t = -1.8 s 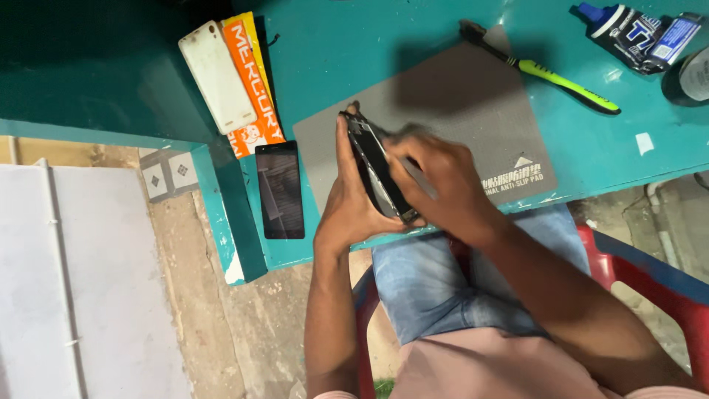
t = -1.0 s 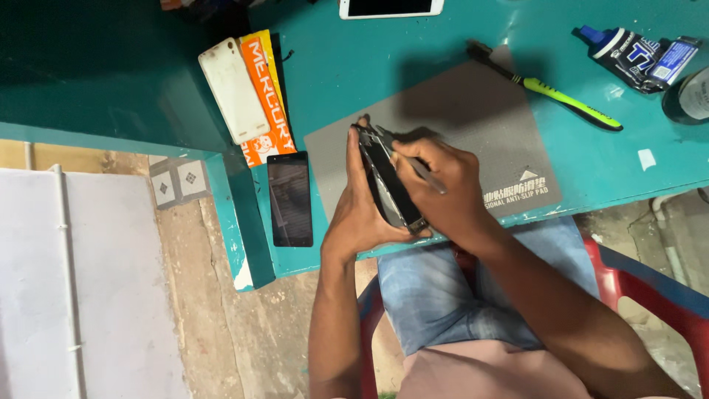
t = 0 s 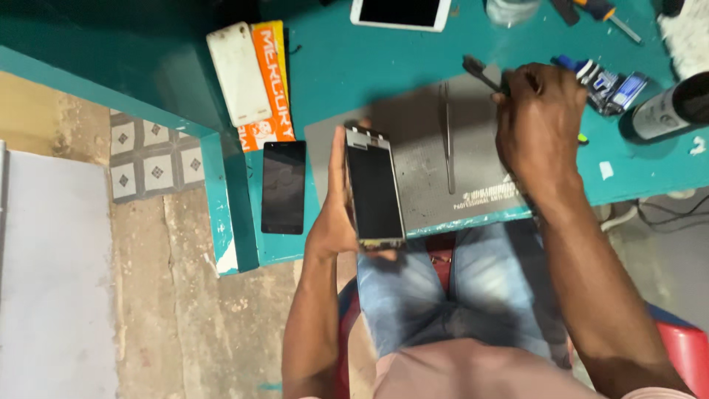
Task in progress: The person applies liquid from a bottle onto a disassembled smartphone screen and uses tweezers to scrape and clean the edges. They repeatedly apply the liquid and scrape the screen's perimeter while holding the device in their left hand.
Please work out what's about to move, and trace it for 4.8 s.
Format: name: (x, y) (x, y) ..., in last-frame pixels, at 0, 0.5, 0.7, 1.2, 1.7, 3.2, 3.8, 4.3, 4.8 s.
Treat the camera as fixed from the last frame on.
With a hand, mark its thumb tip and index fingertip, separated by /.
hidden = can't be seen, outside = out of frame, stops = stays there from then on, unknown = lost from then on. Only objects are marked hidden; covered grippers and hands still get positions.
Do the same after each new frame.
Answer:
disassembled smartphone: (374, 188) (363, 241) (353, 256) (348, 253) (346, 229) (328, 223) (337, 222) (342, 225) (324, 217)
green and black toothbrush: (523, 102) (494, 145) (480, 167) (445, 194) (442, 173) (443, 262) (433, 253) (423, 239) (450, 271)
left hand: (393, 267)/(336, 131) (360, 256)/(350, 155) (355, 297)/(346, 163) (327, 263)/(352, 158) (364, 327)/(309, 156) (374, 301)/(261, 167) (381, 288)/(266, 178) (383, 291)/(273, 178) (385, 278)/(251, 179)
right hand: (502, 98)/(508, 79) (496, 161)/(461, 133) (465, 181)/(446, 163) (453, 224)/(411, 215) (429, 179)/(414, 172) (421, 270)/(413, 265) (426, 254)/(413, 244) (409, 240)/(399, 240) (434, 282)/(420, 273)

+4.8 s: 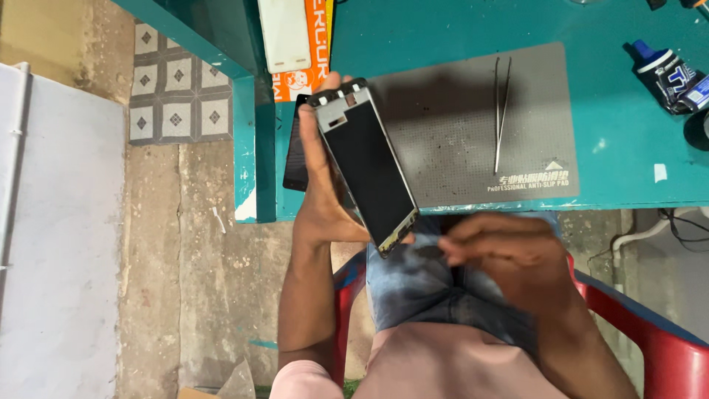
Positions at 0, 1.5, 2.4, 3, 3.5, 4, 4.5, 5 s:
disassembled smartphone: (364, 165) (417, 160) (415, 154) (414, 153) (418, 157) (416, 160) stops
metal tweezers: (501, 115) (492, 125) (632, 224) (567, 248) (564, 252) (525, 267) (537, 258) (560, 283)
green and black toothbrush: (476, 249) (595, 124) stops
left hand: (407, 245)/(305, 105) (434, 228)/(389, 100) (431, 222)/(389, 97) (429, 220)/(388, 97) (433, 227)/(394, 100) (432, 225)/(393, 101) (432, 227)/(393, 101) (429, 231)/(395, 105)
right hand: (457, 258)/(447, 245) (508, 129)/(485, 110) (569, 216)/(582, 206) (542, 238)/(549, 226) (543, 242)/(547, 229) (514, 254)/(512, 245) (529, 244)/(518, 239) (556, 267)/(560, 258)

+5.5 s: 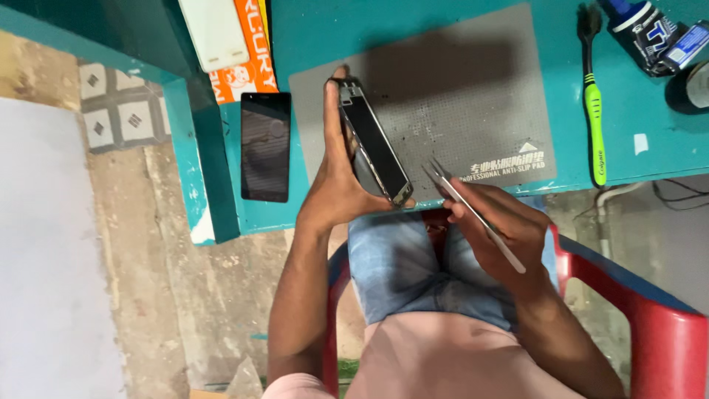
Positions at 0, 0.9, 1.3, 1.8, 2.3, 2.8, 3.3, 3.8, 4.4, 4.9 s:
metal tweezers: (476, 217) (468, 228) (466, 227) (454, 213) (457, 211) (450, 219) (450, 223) (442, 210) (423, 166) (411, 139)
left hand: (410, 202)/(325, 85) (412, 205)/(324, 91) (412, 208)/(325, 92) (414, 199)/(328, 80) (413, 205)/(331, 79) (410, 198)/(337, 69) (409, 197)/(338, 70) (409, 199)/(338, 70) (406, 197)/(336, 66) (404, 194)/(329, 76)
right hand: (452, 206)/(455, 177) (445, 219)/(447, 194) (440, 216)/(442, 194) (432, 204)/(431, 182) (431, 199)/(430, 184) (426, 207)/(427, 188) (427, 209)/(428, 190) (420, 196)/(419, 178) (404, 151)/(398, 132) (398, 134)/(388, 113)

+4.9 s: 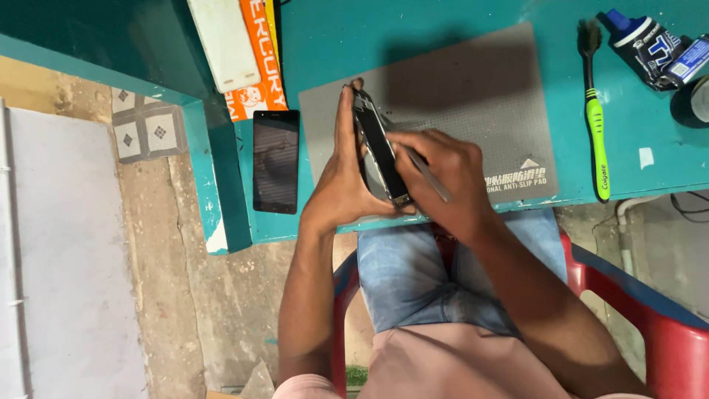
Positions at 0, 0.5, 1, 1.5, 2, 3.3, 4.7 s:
disassembled smartphone: (380, 147) (383, 152) (381, 152) (384, 151) (385, 152) (385, 152) (364, 275)
metal tweezers: (414, 158) (418, 152) (416, 177) (423, 168) (432, 166) (421, 166) (428, 150)
left hand: (410, 211)/(339, 96) (412, 215)/(341, 92) (413, 217)/(342, 93) (414, 210)/(342, 94) (415, 218)/(343, 94) (414, 214)/(344, 94) (376, 345)/(302, 193)
right hand: (402, 153)/(392, 134) (403, 148)/(395, 130) (401, 177)/(397, 142) (419, 170)/(417, 146) (431, 168)/(427, 146) (419, 168)/(415, 146) (453, 167)/(445, 134)

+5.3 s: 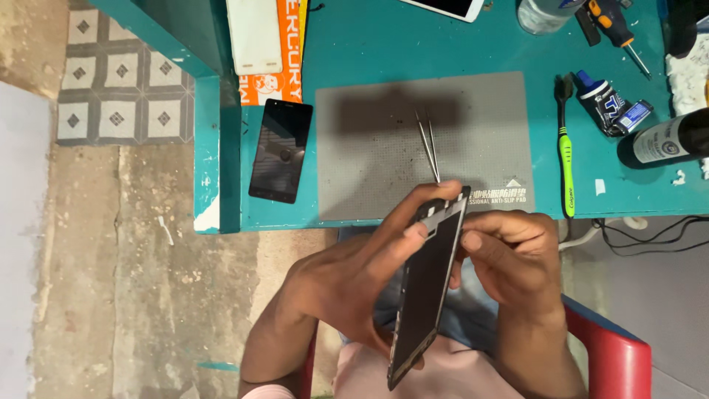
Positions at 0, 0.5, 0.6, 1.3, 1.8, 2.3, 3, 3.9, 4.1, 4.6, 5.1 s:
disassembled smartphone: (427, 286) (430, 310) (429, 314) (419, 314) (427, 312) (425, 309) (422, 292) (419, 267) (386, 201) (377, 158) (381, 160)
metal tweezers: (430, 155) (430, 155) (430, 155) (430, 155) (430, 155) (430, 155) (430, 155) (430, 155) (430, 155) (451, 159) (492, 182)
left hand: (423, 365)/(412, 232) (418, 386)/(406, 282) (411, 393)/(403, 284) outside/(393, 280) (399, 386)/(415, 298) (411, 381)/(397, 296) (406, 375)/(408, 245) (401, 352)/(402, 203) (386, 275)/(354, 121) (399, 219)/(337, 103) (398, 228)/(347, 104)
right hand: (476, 239)/(459, 228) (483, 258)/(465, 251) (480, 258)/(466, 252) (471, 259)/(462, 249) (456, 277)/(463, 259) (460, 265)/(460, 251) (482, 240)/(463, 237) (455, 216)/(448, 215) (465, 152)/(462, 146) (451, 163)/(461, 156) (474, 177)/(481, 160)

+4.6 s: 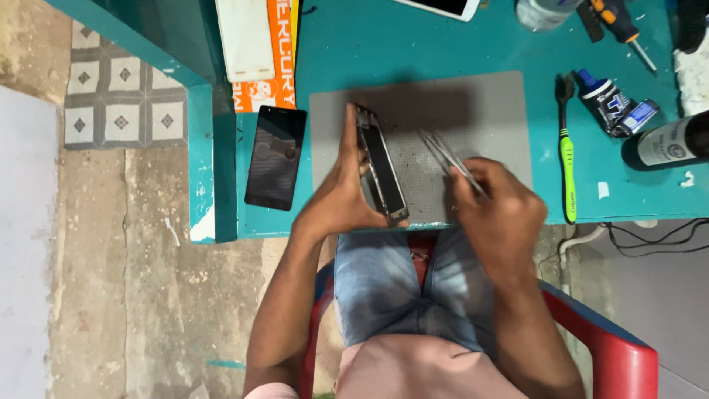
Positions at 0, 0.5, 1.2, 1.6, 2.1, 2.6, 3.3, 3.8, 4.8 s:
disassembled smartphone: (381, 163) (385, 165) (380, 168) (381, 168) (383, 165) (386, 167) (385, 169) (382, 166) (365, 156)
metal tweezers: (456, 165) (499, 189) (424, 177) (419, 175) (419, 171) (413, 168) (418, 169) (414, 156) (468, 179)
left hand: (404, 225)/(341, 108) (402, 234)/(352, 109) (396, 231)/(347, 107) (397, 233)/(349, 106) (398, 231)/(356, 103) (399, 230)/(363, 102) (398, 232)/(357, 104) (397, 233)/(356, 106) (394, 204)/(350, 129)
right hand: (457, 169)/(467, 162) (480, 183)/(488, 166) (413, 175)/(416, 150) (407, 180)/(411, 154) (408, 180)/(410, 152) (403, 167)/(406, 144) (407, 167)/(406, 144) (405, 154)/(403, 132) (453, 169)/(445, 154)

